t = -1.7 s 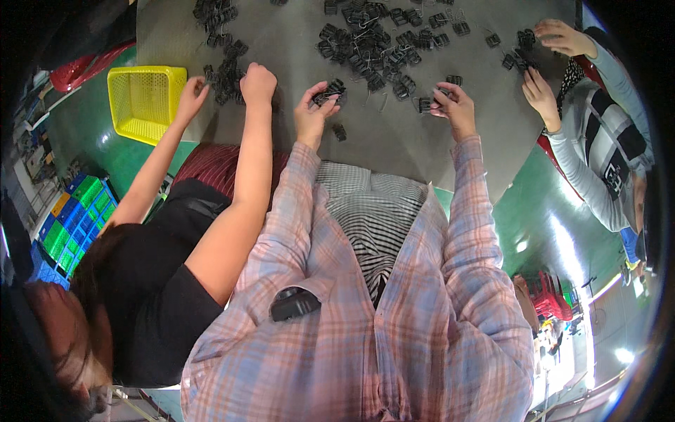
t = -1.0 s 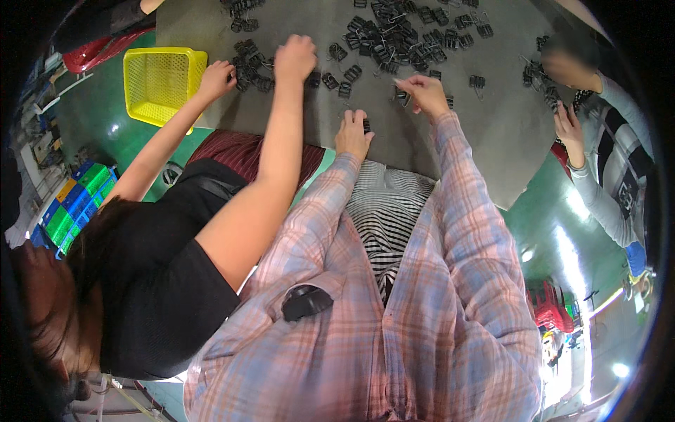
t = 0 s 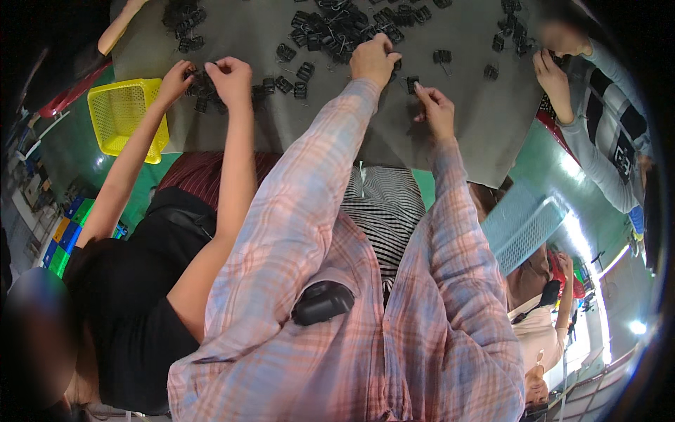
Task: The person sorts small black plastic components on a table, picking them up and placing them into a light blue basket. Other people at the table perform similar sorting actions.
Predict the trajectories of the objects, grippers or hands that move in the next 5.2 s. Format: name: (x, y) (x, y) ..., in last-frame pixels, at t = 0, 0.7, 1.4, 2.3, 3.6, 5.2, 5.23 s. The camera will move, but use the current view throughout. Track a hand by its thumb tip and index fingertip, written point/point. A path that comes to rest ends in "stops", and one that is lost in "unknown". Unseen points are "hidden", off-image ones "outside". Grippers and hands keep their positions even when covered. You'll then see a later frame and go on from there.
black plastic clip: (344, 77) (362, 59) (367, 96) hidden hidden hidden hidden
black plastic clip: (412, 84) (429, 86) hidden hidden hidden hidden hidden
black plastic clip: (442, 57) (442, 57) (414, 61) hidden hidden hidden hidden
black plastic clip: hidden hidden hidden hidden (319, 47) (340, 37) (339, 36)
black plastic clip: hidden hidden hidden hidden (376, 52) (382, 64) (382, 65)
left hand: (395, 57)/(384, 48) (371, 69)/(381, 52) (363, 89)/(365, 93) (331, 59)/(311, 51) (332, 45)/(320, 43) (347, 26)/(348, 22) (349, 24)/(351, 20)
right hand: (415, 90)/(419, 95) (434, 74)/(436, 77) (421, 52)/(422, 58) (381, 37)/(397, 28) (372, 54)/(376, 51) (382, 74)/(385, 68) (381, 76)/(379, 70)

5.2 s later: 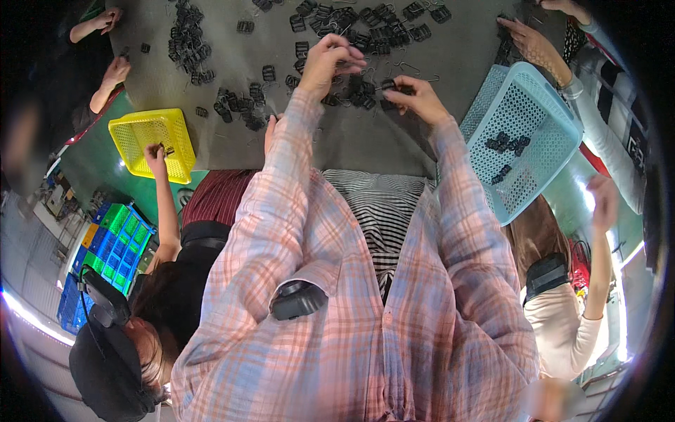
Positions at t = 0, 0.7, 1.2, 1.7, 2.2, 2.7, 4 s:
black plastic clip: (344, 63) (305, 56) (326, 79) (344, 100) (332, 93) (340, 98) (345, 109)
black plastic clip: (388, 85) (371, 82) (390, 105) (395, 101) (408, 112) (499, 166) hidden
left hand: (352, 51)/(353, 45) (329, 56)/(317, 51) (352, 81)/(339, 83) (346, 105)/(342, 90) (343, 91)/(345, 75) (348, 84)/(353, 81) (357, 108)/(358, 91)
right hand: (388, 97)/(386, 89) (367, 94)/(379, 88) (398, 96)/(398, 102) (396, 105)/(402, 92) (397, 112)/(398, 109) (487, 160)/(500, 157) (385, 103)/(388, 87)

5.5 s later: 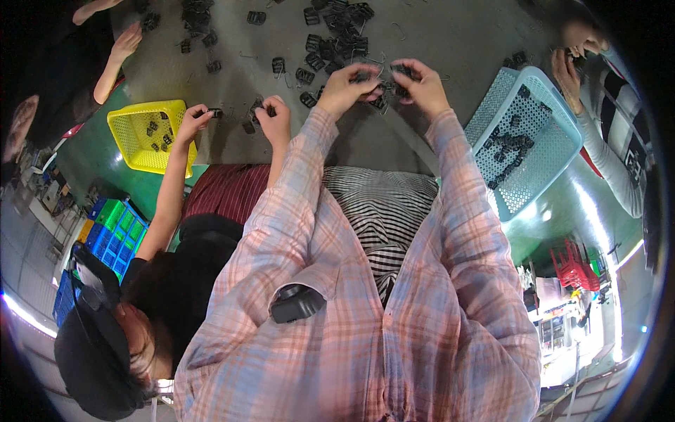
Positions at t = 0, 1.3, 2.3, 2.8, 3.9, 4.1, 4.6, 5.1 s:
black plastic clip: (362, 77) (334, 102) (336, 119) (340, 112) (376, 117) (378, 114) (377, 114) (360, 84)
black plastic clip: (403, 74) (407, 79) (423, 114) (413, 117) (415, 120) (419, 122) (404, 116) (411, 103)
left hand: (373, 86)/(373, 74) (339, 102)/(336, 89) (340, 126)/(336, 112) (344, 114)/(342, 105) (376, 124)/(374, 103) (382, 124)/(376, 101) (380, 124)/(381, 103) (365, 94)/(350, 79)
right hand: (393, 76)/(396, 61) (401, 86)/(413, 87) (423, 114)/(436, 130) (413, 124)/(416, 127) (396, 118)/(395, 115) (403, 116)/(401, 115) (388, 122)/(390, 126) (374, 70)/(384, 59)

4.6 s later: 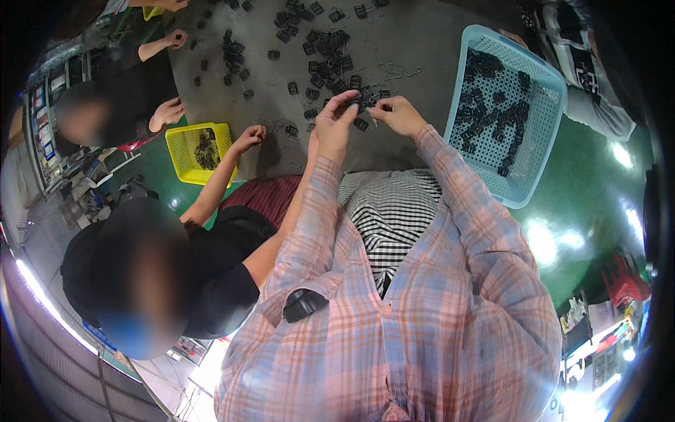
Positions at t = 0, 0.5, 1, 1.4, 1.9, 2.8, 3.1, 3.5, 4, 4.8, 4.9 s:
black plastic clip: (353, 101) (357, 99) (335, 104) hidden hidden hidden hidden hidden hidden hidden hidden
black plastic clip: (384, 107) (385, 93) (386, 79) (397, 97) (386, 103) (410, 93) (412, 99) (389, 119) (384, 119) hidden hidden
left hand: (357, 108)/(355, 93) (362, 106)/(348, 96) (332, 103)/(338, 96) (377, 99)/(368, 97) (364, 92)/(362, 89) (359, 84)/(354, 85) (349, 86)/(357, 89) (348, 98)/(356, 100) (365, 110)/(358, 107) (377, 119)/(377, 107) (346, 117)/(332, 103)
right hand: (370, 112)/(377, 119) (363, 84)/(369, 74) (377, 70)/(377, 75) (393, 103)/(400, 91) (385, 112)/(397, 104) (399, 79)/(399, 86) (404, 83)/(399, 83) (366, 103)/(363, 118) (372, 98)/(376, 112) (462, 110)/(469, 100) (407, 122)/(408, 107)

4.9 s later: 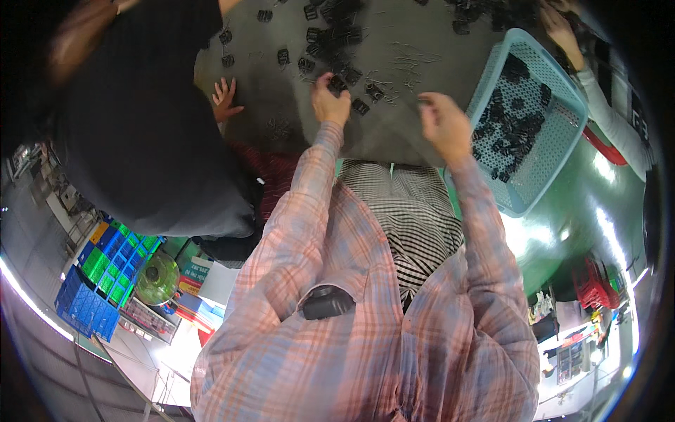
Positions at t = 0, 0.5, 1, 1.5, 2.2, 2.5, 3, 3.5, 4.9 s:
black plastic clip: (336, 85) (357, 81) (341, 81) (338, 83) (333, 85) (325, 88) (349, 57) (346, 85) (351, 108)
black plastic clip: hidden (400, 79) (416, 90) (410, 78) (418, 79) (418, 79) hidden hidden hidden
black plastic clip: hidden hidden hidden hidden (355, 82) (363, 83) (395, 87) (419, 78) hidden
black plastic clip: hidden hidden (359, 104) (359, 104) (359, 104) (359, 104) (359, 104) (359, 104) (387, 110)
left hand: (346, 93)/(331, 76) (365, 86)/(361, 74) (340, 89)/(346, 79) (379, 72)/(379, 58) (345, 84)/(345, 79) (332, 90)/(332, 83) (359, 61)/(346, 56) (343, 72)/(352, 72) (349, 85)/(346, 99)
right hand: (422, 112)/(426, 96) (392, 84)/(394, 76) (414, 80)/(414, 77) (417, 68)/(415, 63) (363, 92)/(363, 86) (373, 82)/(377, 77) (400, 89)/(400, 83) (409, 79)/(421, 72) (389, 115)/(392, 105)

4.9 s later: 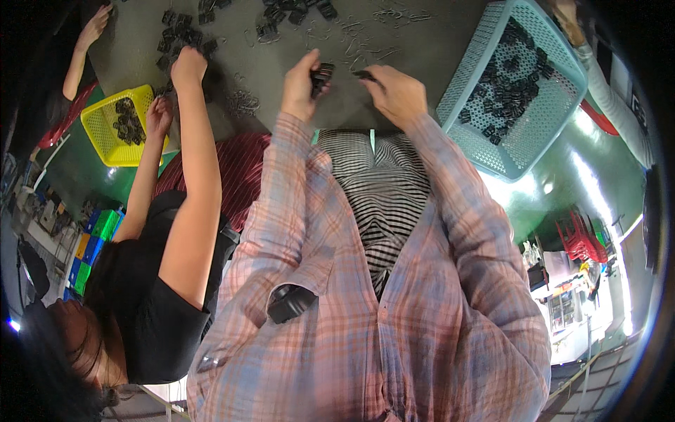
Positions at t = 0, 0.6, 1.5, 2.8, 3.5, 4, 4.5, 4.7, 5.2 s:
black plastic clip: hidden hidden (294, 39) (323, 2) (336, 9) (322, 33) (289, 12) (279, 16) (236, 68)
black plastic clip: hidden hidden (387, 21) (360, 0) (413, 21) (375, 18) (374, 14) (368, 17) hidden
left hand: (316, 51)/(313, 68) (341, 42)/(323, 11) (307, 35)/(306, 26) outside/(324, 3) (358, 15)/(341, 7) (327, 23)/(330, 19) (300, 15)/(284, 19) (293, 16)/(290, 14) (227, 49)/(230, 50)
right hand: (366, 81)/(369, 69) (454, 37)/(455, 20) (377, 23)/(383, 17) (373, 2)/outside (407, 15)/(412, 17) (369, 14)/(377, 9) (377, 0)/(370, 5) (358, 16)/(355, 12) (346, 38)/(345, 27)

